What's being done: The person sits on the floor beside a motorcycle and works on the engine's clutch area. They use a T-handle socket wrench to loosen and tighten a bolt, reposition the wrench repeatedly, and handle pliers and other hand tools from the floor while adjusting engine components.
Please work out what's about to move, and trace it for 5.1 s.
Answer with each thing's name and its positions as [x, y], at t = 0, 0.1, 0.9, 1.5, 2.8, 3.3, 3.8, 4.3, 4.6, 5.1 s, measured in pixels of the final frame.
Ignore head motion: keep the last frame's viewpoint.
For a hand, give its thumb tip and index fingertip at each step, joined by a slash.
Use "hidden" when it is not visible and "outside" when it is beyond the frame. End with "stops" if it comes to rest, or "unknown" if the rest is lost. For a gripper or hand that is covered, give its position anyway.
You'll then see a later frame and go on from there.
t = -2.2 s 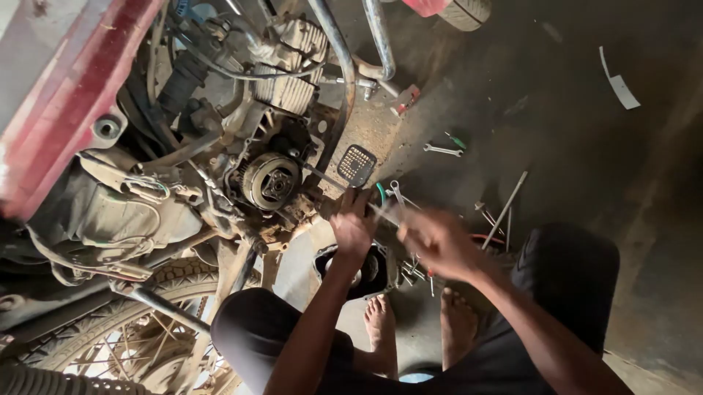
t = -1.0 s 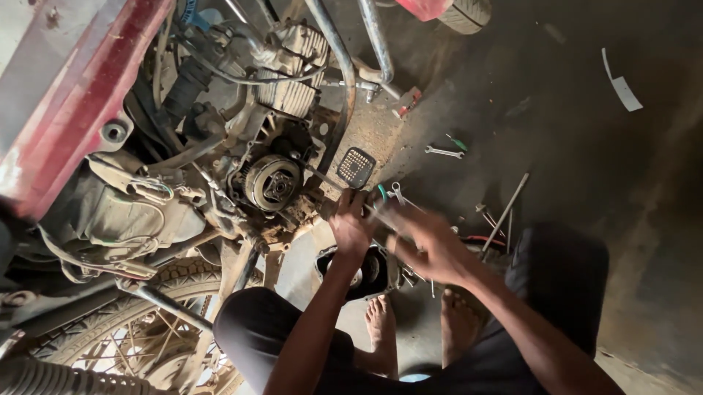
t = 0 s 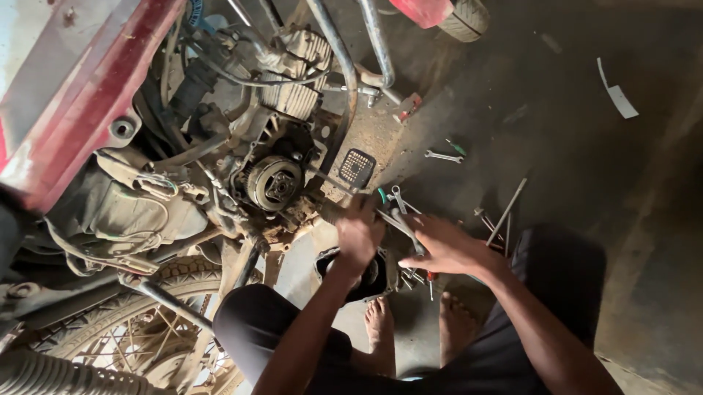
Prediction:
T-handle socket wrench: [371, 207] [377, 215] [414, 194] [404, 212] [379, 230] [376, 226] [386, 221] [387, 222] stops
left hand: [379, 221]/[381, 210] [381, 219]/[387, 214] [299, 203]/[307, 198] [294, 216]/[303, 200] [317, 199]/[319, 195] [316, 193]/[316, 186] [317, 192]/[316, 184] [321, 190]/[322, 186] [323, 187]/[327, 183] [332, 183]/[333, 176]
right hand: [404, 263]/[399, 214] [397, 257]/[410, 237] [458, 201]/[443, 194] [454, 203]/[439, 205] [396, 254]/[399, 261] [400, 241]/[401, 253] [406, 239]/[406, 251] [409, 236]/[410, 248] [410, 234]/[417, 246] [413, 233]/[418, 244]

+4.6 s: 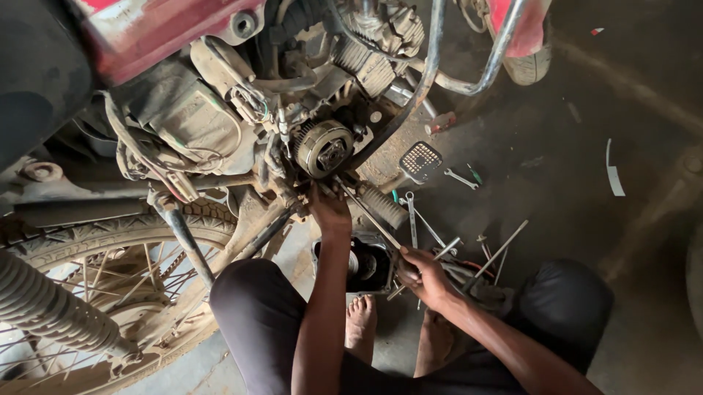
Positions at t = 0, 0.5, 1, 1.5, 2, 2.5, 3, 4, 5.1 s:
T-handle socket wrench: [384, 232] [388, 231] [394, 225] [394, 224] [396, 224] [397, 224] [400, 216] [408, 221] [401, 217]
left hand: [313, 182]/[318, 180] [318, 182]/[319, 176] [323, 173]/[333, 168] [316, 174]/[321, 163] [326, 173]/[331, 164] [327, 176]/[332, 169] [327, 173]/[331, 165] [340, 172]/[342, 160] [400, 249]/[414, 264]
right hand: [404, 250]/[406, 263] [406, 249]/[407, 261] [416, 245]/[418, 257] [417, 246]/[414, 259] [415, 244]/[412, 255] [419, 242]/[412, 253] [421, 238]/[422, 248] [427, 238]/[423, 249] [424, 246]/[424, 233]

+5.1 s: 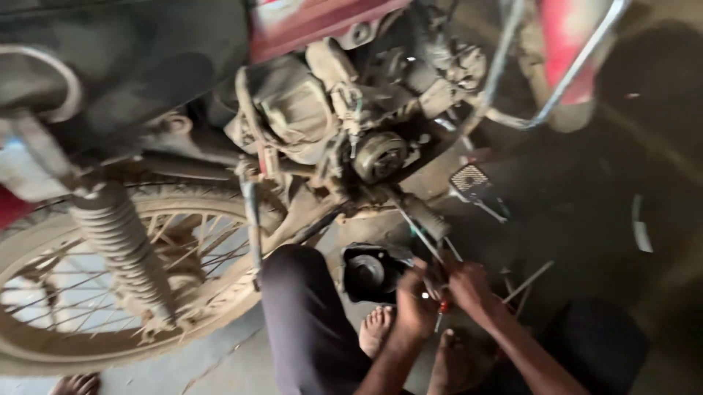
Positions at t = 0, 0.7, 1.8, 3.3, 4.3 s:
T-handle socket wrench: [424, 238] [439, 234] [436, 231] [433, 224] [436, 236]
left hand: [421, 268]/[433, 284] [425, 211]/[435, 223] [425, 208]/[436, 227] [422, 200]/[439, 222] [416, 205]/[438, 229]
right hand: [440, 270]/[442, 257] [456, 270]/[467, 251] [452, 268]/[453, 256] [467, 279]/[462, 271] [467, 281]/[470, 275]

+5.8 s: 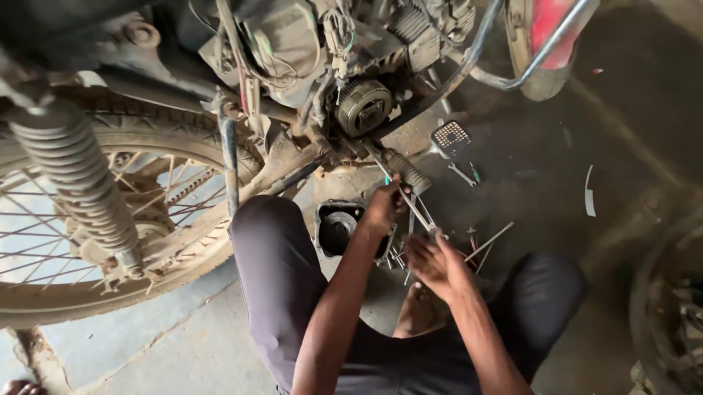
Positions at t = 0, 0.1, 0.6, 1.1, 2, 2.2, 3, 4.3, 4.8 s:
right hand: [441, 231]/[415, 235] [438, 229]/[422, 227] [437, 237]/[451, 220] [427, 236]/[433, 219] [432, 228]/[433, 219] [435, 238]/[435, 232] [427, 228]/[425, 221] [429, 237]/[425, 237] [411, 252]/[414, 248]

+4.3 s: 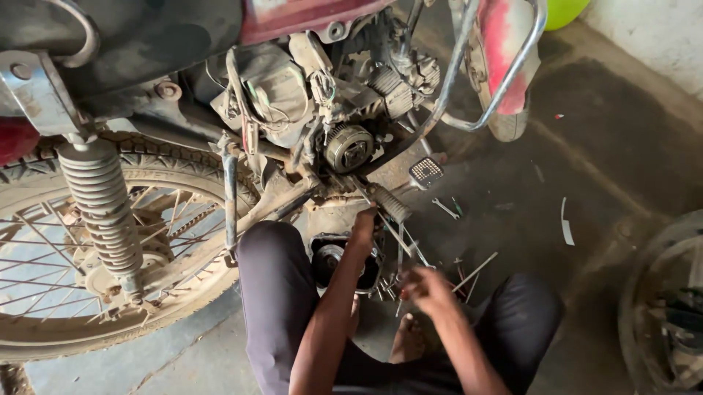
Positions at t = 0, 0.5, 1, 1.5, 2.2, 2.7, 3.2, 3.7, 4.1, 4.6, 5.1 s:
left hand: [374, 202]/[381, 214] [372, 198]/[380, 211] [375, 196]/[385, 207] [376, 197]/[386, 207] [376, 194]/[386, 205] [373, 196]/[384, 209] [372, 194]/[381, 203] [373, 194]/[380, 208] [340, 192]/[337, 186] [332, 187]/[327, 180] [343, 189]/[340, 180]
right hand: [417, 265]/[413, 266] [400, 280]/[403, 276] [404, 272]/[398, 274] [424, 269]/[417, 262] [421, 282]/[417, 288] [393, 300]/[385, 274] [455, 273]/[452, 270] [411, 274]/[402, 271] [396, 264]/[393, 263] [400, 261]/[397, 262] [414, 259]/[410, 272]

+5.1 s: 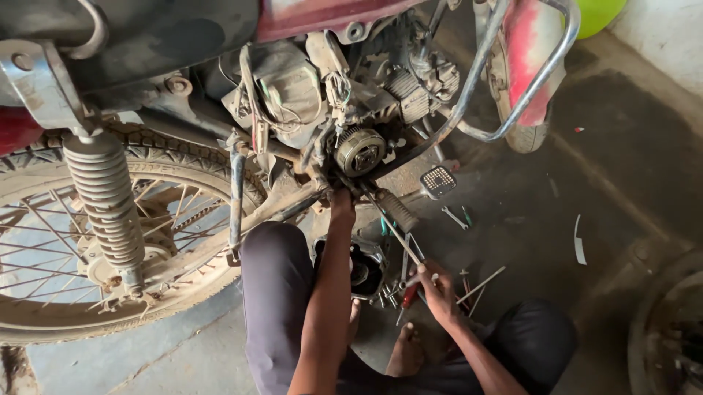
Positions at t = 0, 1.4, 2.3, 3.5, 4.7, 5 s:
T-handle socket wrench: [400, 238] [405, 241] [398, 245] [459, 245] hidden hidden
left hand: [350, 191]/[348, 181] [351, 181]/[354, 177] [343, 179]/[334, 178] [342, 178]/[328, 184] [356, 183]/[344, 178] [359, 186]/[346, 182]
right hand: [419, 268]/[414, 280] [427, 266]/[418, 282] [424, 274]/[415, 282] [445, 270]/[456, 281] [411, 146]/[401, 158] [401, 135]/[379, 156]

